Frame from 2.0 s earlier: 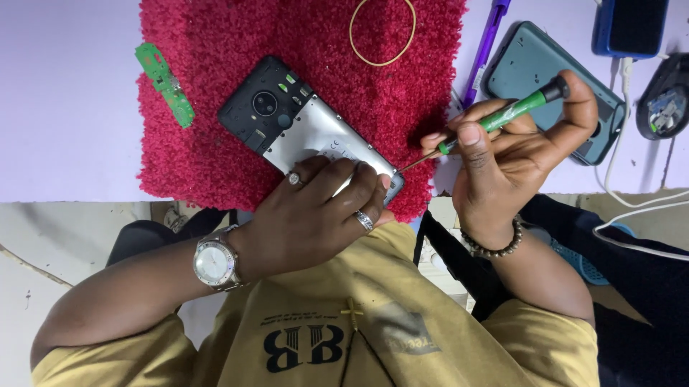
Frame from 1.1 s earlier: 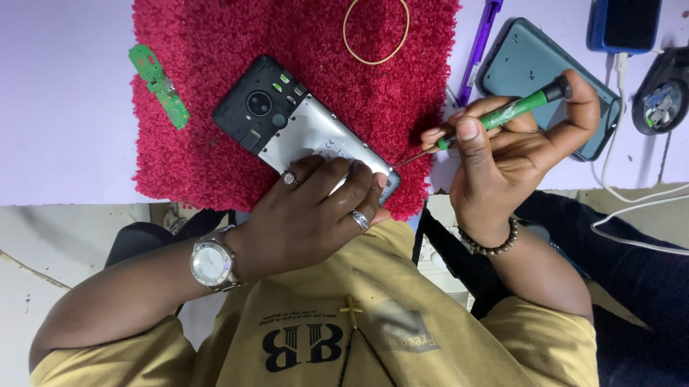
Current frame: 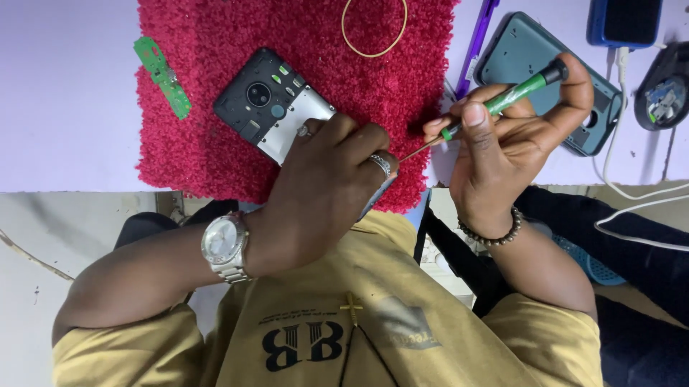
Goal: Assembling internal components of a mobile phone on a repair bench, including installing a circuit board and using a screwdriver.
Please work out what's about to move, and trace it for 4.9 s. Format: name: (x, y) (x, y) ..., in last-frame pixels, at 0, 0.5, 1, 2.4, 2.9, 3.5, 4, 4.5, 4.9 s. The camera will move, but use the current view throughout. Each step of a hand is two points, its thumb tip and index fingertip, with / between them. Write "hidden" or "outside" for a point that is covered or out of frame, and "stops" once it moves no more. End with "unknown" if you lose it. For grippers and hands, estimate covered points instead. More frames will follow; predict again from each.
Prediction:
green precision screwdriver: (497, 105) (493, 103) (494, 112) (490, 105) (489, 108) (487, 112) (439, 177) (443, 157) (441, 161)
left hand: (369, 166)/(375, 172) (352, 164)/(390, 158) (390, 160)/(374, 172) (369, 144)/(374, 152) (370, 140)/(373, 150) (372, 136)/(369, 155) (348, 146)/(366, 162) (347, 201)/(374, 170) (348, 204)/(371, 172)
right hand: (472, 103)/(554, 67) (465, 102)/(551, 65) (462, 108)/(556, 75) (460, 103)/(552, 67) (460, 106)/(557, 69) (456, 112)/(560, 77) (416, 215)/(424, 177) (405, 198)/(452, 157) (418, 195)/(436, 159)

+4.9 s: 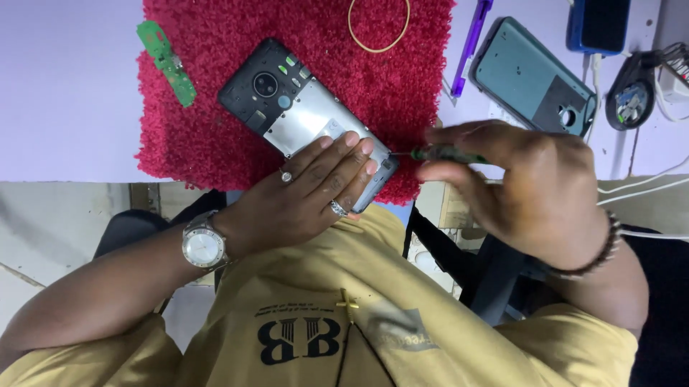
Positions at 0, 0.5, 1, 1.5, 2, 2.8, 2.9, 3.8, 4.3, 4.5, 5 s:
green precision screwdriver: (444, 154) (444, 159) (443, 154) (440, 153) outside (558, 20) (555, 21) (515, 120) (515, 110) (521, 106) (520, 105)
phone with exposed silver back plate: (308, 125) (310, 128) (311, 126) (307, 126) (316, 122) (318, 126) (318, 126) (324, 120) stops
left hand: (351, 196)/(373, 166) (357, 205)/(373, 166) (354, 199)/(373, 165) (366, 214)/(373, 163) (387, 216)/(381, 158) (410, 220)/(392, 134) (410, 220)/(391, 136) (358, 184)/(382, 141) (347, 160)/(381, 142) stops
right hand: (423, 186)/(438, 152) (414, 194)/(430, 132) (407, 197)/(433, 146) (427, 187)/(440, 157) (672, 60)/outside (589, 7)/outside (586, 5)/outside (501, 126)/(586, 91) (502, 108)/(594, 88) (505, 100)/(595, 88) (501, 98)/(590, 90)

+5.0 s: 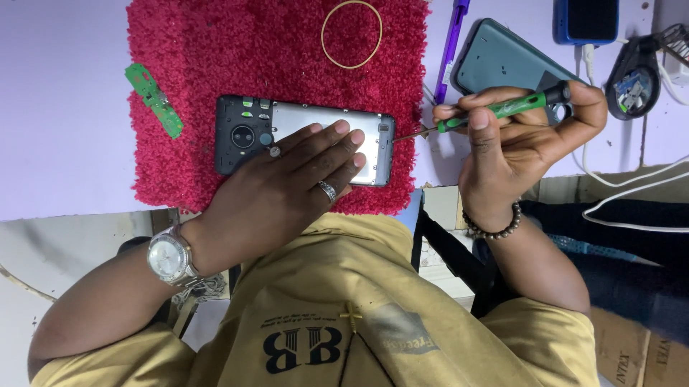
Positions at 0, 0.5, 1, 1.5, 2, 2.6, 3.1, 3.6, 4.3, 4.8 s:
green precision screwdriver: (495, 112) (489, 120) (438, 133) (433, 134) (452, 121) (544, 121) (550, 34) (545, 36) (486, 117) (473, 117)
right hand: (477, 106)/(562, 92) (461, 115)/(558, 105) (413, 153)/(439, 99) (402, 156)/(455, 103) (401, 155)/(468, 98) (502, 105)/(575, 101) (580, 23)/outside (572, 16)/outside (454, 118)/(555, 90) (443, 117)/(538, 88)

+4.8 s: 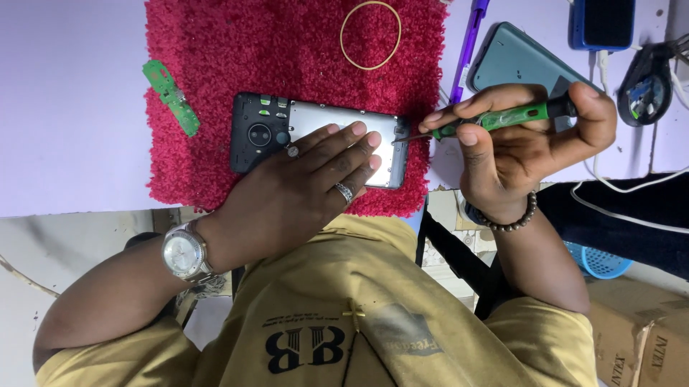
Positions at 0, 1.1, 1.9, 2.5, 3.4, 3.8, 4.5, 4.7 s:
green precision screwdriver: (495, 121) (445, 148) (447, 146) (436, 151) (419, 159) (661, 74) (608, 54) (599, 54)
left hand: (342, 180)/(376, 161) (347, 184)/(376, 164) (350, 191)/(376, 166) (349, 188)/(372, 167) (346, 193)/(372, 166) (359, 191)/(379, 167) (353, 180)/(375, 167) (350, 186)/(375, 166)
right hand: (463, 120)/(567, 95) (412, 174)/(446, 133) (412, 164)/(456, 120) (385, 165)/(422, 141) (404, 174)/(415, 147) (618, 53)/outside (585, 50)/outside (580, 50)/(681, 26)

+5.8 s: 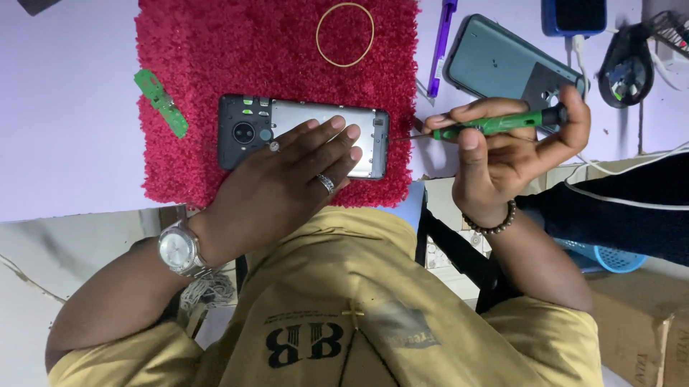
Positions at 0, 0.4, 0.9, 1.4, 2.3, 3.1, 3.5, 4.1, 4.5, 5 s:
green precision screwdriver: (490, 127) (482, 138) (467, 139) (463, 140) (461, 137) (396, 143) (408, 149) (405, 142) (405, 152) (401, 152)
right hand: (472, 126)/(568, 99) (463, 143)/(556, 110) (448, 147)/(537, 110) (447, 148)/(530, 108) (448, 144)/(529, 104) (392, 168)/(390, 104) (381, 173)/(409, 116) (381, 174)/(399, 105) (387, 169)/(418, 119) (385, 167)/(407, 126)

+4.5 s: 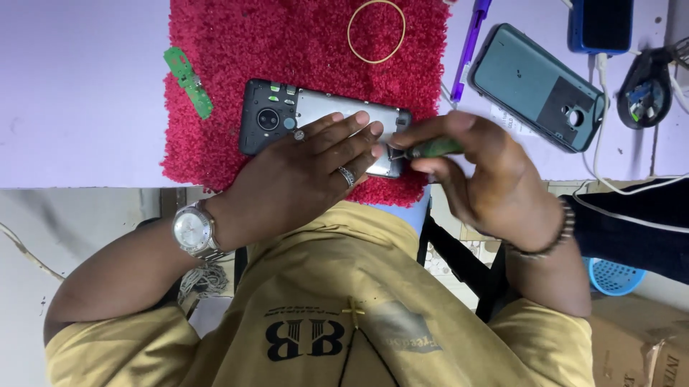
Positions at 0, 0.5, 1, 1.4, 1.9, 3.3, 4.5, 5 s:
green precision screwdriver: (434, 148) (431, 148) (442, 147) (430, 146) (627, 75) (492, 83) (466, 98) (476, 119)
left hand: (350, 172)/(380, 151) (352, 172)/(377, 151) (357, 172)/(380, 147) (347, 174)/(375, 149) (367, 164)/(376, 155) (365, 178)/(382, 146) (387, 162)/(375, 162) (386, 185)/(377, 154)
right hand: (412, 165)/(454, 115) (410, 163)/(443, 121) (398, 165)/(453, 115) (403, 157)/(416, 128) (534, 63)/(646, 59) (453, 93)/(555, 34) (426, 107)/(523, 49) (435, 124)/(542, 89)

